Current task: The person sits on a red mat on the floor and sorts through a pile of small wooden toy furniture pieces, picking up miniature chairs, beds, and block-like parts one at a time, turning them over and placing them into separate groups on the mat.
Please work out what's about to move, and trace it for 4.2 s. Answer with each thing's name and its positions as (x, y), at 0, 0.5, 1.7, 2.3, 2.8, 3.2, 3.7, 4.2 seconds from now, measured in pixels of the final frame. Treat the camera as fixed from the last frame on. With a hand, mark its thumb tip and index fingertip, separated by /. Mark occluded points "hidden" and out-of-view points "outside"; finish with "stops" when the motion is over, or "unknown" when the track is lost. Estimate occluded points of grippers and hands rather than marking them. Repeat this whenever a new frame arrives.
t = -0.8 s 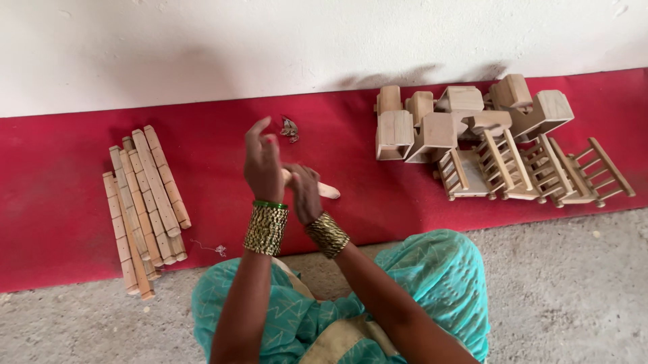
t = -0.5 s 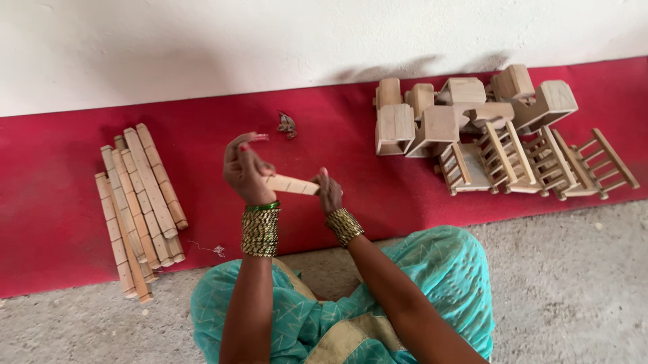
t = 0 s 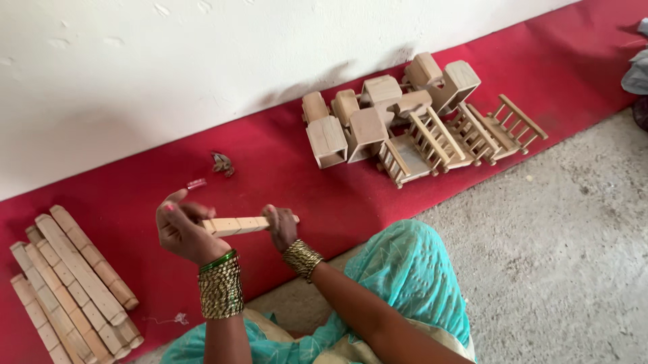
notched wooden stick: (246, 224) (243, 230) (333, 89) (377, 100) (378, 103) (378, 106) (377, 109) (373, 111)
notched wooden stick: (81, 269) (81, 269) (81, 269) (81, 269) (76, 266) (82, 254) (47, 242) (232, 213)
left hand: (167, 202)/(189, 197) (201, 195)/(221, 192) (139, 204)/(124, 203) (146, 260)/(116, 268) (138, 263)/(103, 282) (143, 264)/(124, 282) (44, 255)/(44, 258) (184, 194)/(186, 185)
right hand: (271, 197)/(261, 218) (248, 208)/(247, 201) (367, 145)/(370, 146) (410, 126)/(414, 137) (416, 127)/(418, 138) (421, 122)/(425, 135) (433, 125)/(431, 123) (319, 164)/(311, 163)

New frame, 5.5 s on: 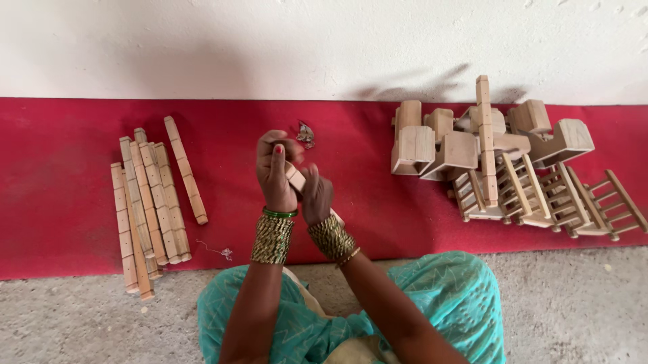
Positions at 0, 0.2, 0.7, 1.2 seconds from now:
notched wooden stick: (309, 191) (296, 193) (268, 192) (488, 153)
left hand: (276, 145)/(281, 138) (241, 150)/(252, 140) (211, 148)/(220, 155) (222, 162)/(216, 158)
right hand: (311, 165)/(304, 175) (318, 193)/(322, 195) (323, 218)/(328, 204) (475, 166)/(489, 171)

